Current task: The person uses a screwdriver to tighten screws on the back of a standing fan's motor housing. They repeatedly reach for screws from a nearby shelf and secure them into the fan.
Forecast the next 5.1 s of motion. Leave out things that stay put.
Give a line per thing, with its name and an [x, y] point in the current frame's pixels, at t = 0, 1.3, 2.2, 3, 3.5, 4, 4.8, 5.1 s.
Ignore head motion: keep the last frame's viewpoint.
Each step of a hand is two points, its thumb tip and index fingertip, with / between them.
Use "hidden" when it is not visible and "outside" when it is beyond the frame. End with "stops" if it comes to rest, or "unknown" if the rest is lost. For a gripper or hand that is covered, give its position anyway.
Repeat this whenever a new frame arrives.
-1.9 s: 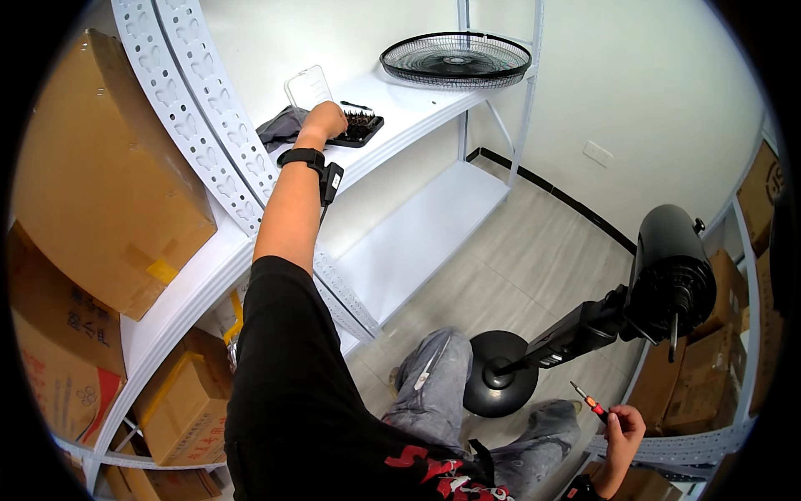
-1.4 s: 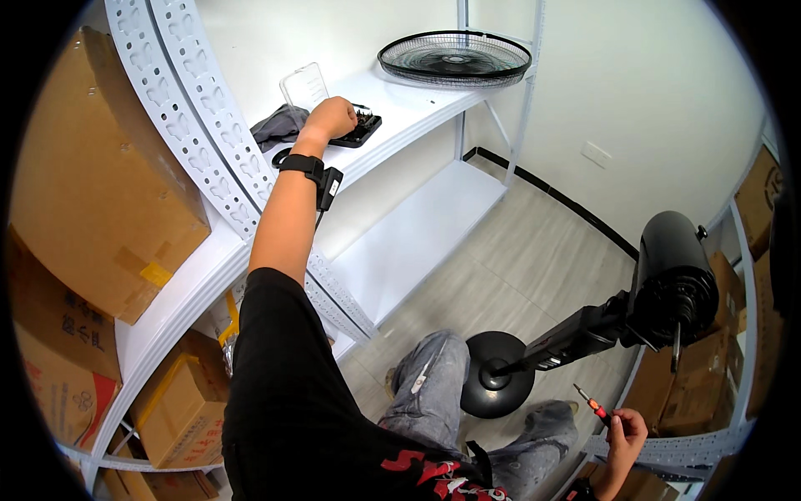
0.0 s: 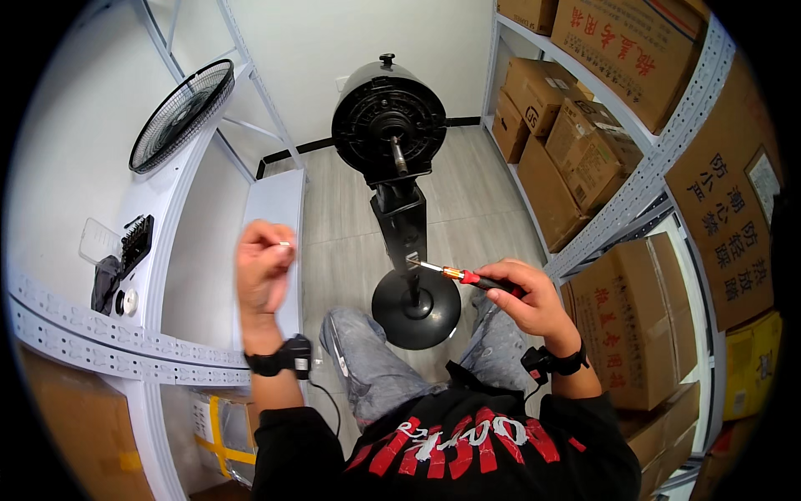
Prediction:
red and black screwdriver: [468, 277] [482, 275] [488, 260] [498, 183] [487, 173] [480, 164] [457, 150] [455, 155]
small silver screw: [284, 244] [426, 241] [415, 215] [434, 131] [427, 127] [425, 126] [421, 129] [418, 128]
left hand: [279, 248]/[275, 237] [414, 243]/[418, 232] [414, 222]/[423, 203] [421, 177]/[332, 132] stops
right hand: [491, 293]/[480, 273] [497, 297]/[489, 274] [507, 290]/[513, 268] [525, 221]/[529, 203] [516, 207]/[518, 192] [507, 197]/[510, 182] [476, 180]/[472, 163] [474, 186]/[475, 175]

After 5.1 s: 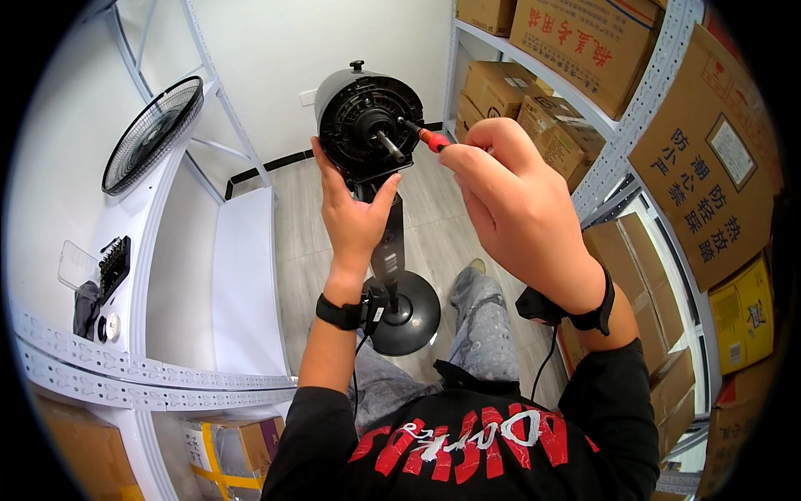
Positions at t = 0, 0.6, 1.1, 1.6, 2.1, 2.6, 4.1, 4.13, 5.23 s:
left hand: [397, 177]/[315, 138] [398, 178]/[317, 140] [397, 178]/[315, 140] [398, 178]/[316, 139] [397, 177]/[316, 139] [396, 177]/[316, 139] [396, 177]/[316, 139] [397, 177]/[316, 139] [406, 172]/[327, 126]
right hand: [456, 171]/[457, 159] [470, 174]/[475, 154] [465, 167]/[495, 164] [471, 171]/[489, 158] [470, 177]/[499, 167] [469, 172]/[503, 168] [457, 175]/[499, 169] stops

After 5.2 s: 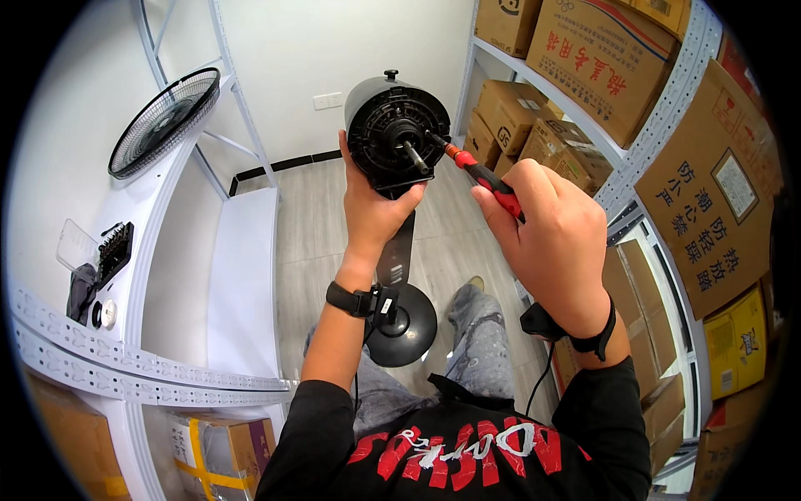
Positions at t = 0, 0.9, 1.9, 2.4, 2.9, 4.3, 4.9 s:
red and black screwdriver: [467, 162] [467, 165] [466, 172] [467, 170] [465, 166] [473, 176] [503, 244]
left hand: [423, 187]/[347, 134] [426, 189]/[345, 139] [426, 189]/[345, 140] [423, 192]/[348, 140] [423, 191]/[347, 139] [420, 192]/[344, 141] [401, 208]/[325, 145]
right hand: [491, 199]/[521, 198] [490, 198]/[501, 189] [498, 201]/[485, 181] [490, 201]/[485, 176] [499, 192]/[489, 175] [492, 212]/[491, 184] [520, 265]/[520, 238]

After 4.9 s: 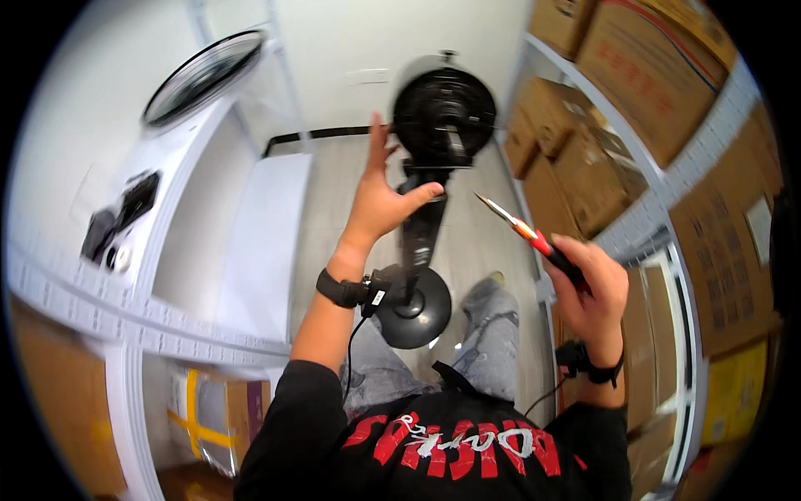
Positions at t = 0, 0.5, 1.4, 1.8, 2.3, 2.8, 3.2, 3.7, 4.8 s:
red and black screwdriver: [539, 243] [497, 271] [507, 257] [502, 253] [509, 253] [506, 253] [507, 253] [501, 249] [446, 273]
left hand: [441, 190]/[374, 114] [170, 168]/[163, 158] [140, 204]/[144, 201] [138, 196]/[143, 191] [156, 197]/[159, 191] [155, 193]/[157, 191] [156, 189]/[157, 189] [135, 159]/[135, 156] [374, 259]/[376, 248]
right hand: [552, 268]/[558, 239] [512, 283]/[511, 266] [519, 270]/[520, 252] [513, 266]/[514, 248] [521, 269]/[521, 251] [518, 269]/[519, 251] [518, 269]/[520, 250] [513, 265]/[514, 246] [464, 290]/[461, 269]

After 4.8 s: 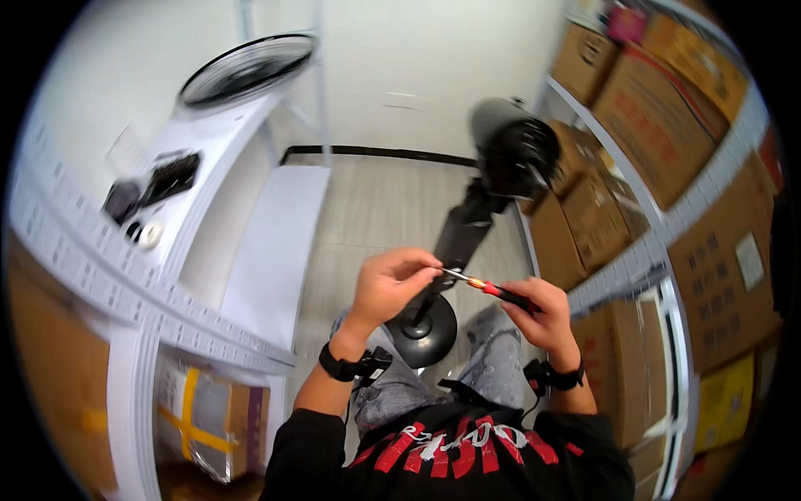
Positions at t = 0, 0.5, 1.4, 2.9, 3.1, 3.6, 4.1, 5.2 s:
red and black screwdriver: [492, 289] [531, 290] [538, 284] [539, 281] [542, 276] [558, 231] [555, 222] [546, 218]
small silver screw: hidden [484, 262] [492, 254] [483, 248] [486, 240] [521, 185] hidden hidden
left hand: [430, 273]/[434, 263] [476, 262]/[481, 253] [487, 256]/[490, 246] [482, 251]/[485, 244] [483, 253]/[486, 230] [507, 203]/[470, 142] [511, 201]/[482, 155] [513, 203]/[491, 158]
right hand: [505, 305]/[506, 286] [538, 307]/[544, 287] [550, 301]/[553, 282] [556, 300]/[563, 288] [559, 297]/[567, 286] [572, 263]/[580, 254] [567, 254]/[572, 244] [553, 249]/[561, 238]

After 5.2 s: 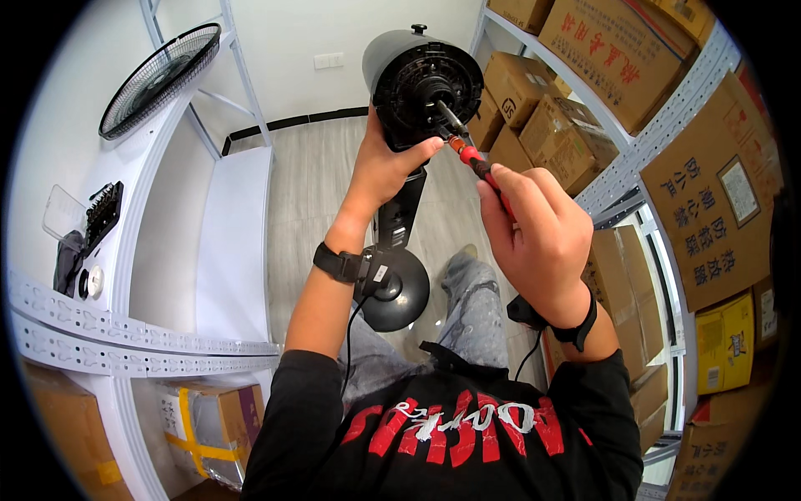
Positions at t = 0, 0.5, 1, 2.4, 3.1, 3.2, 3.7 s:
right hand: [489, 193]/[496, 179] [497, 193]/[519, 191] [497, 196]/[520, 201] [488, 182]/[507, 188] [478, 186]/[480, 176] [476, 191]/[478, 181] [481, 183]/[477, 172]

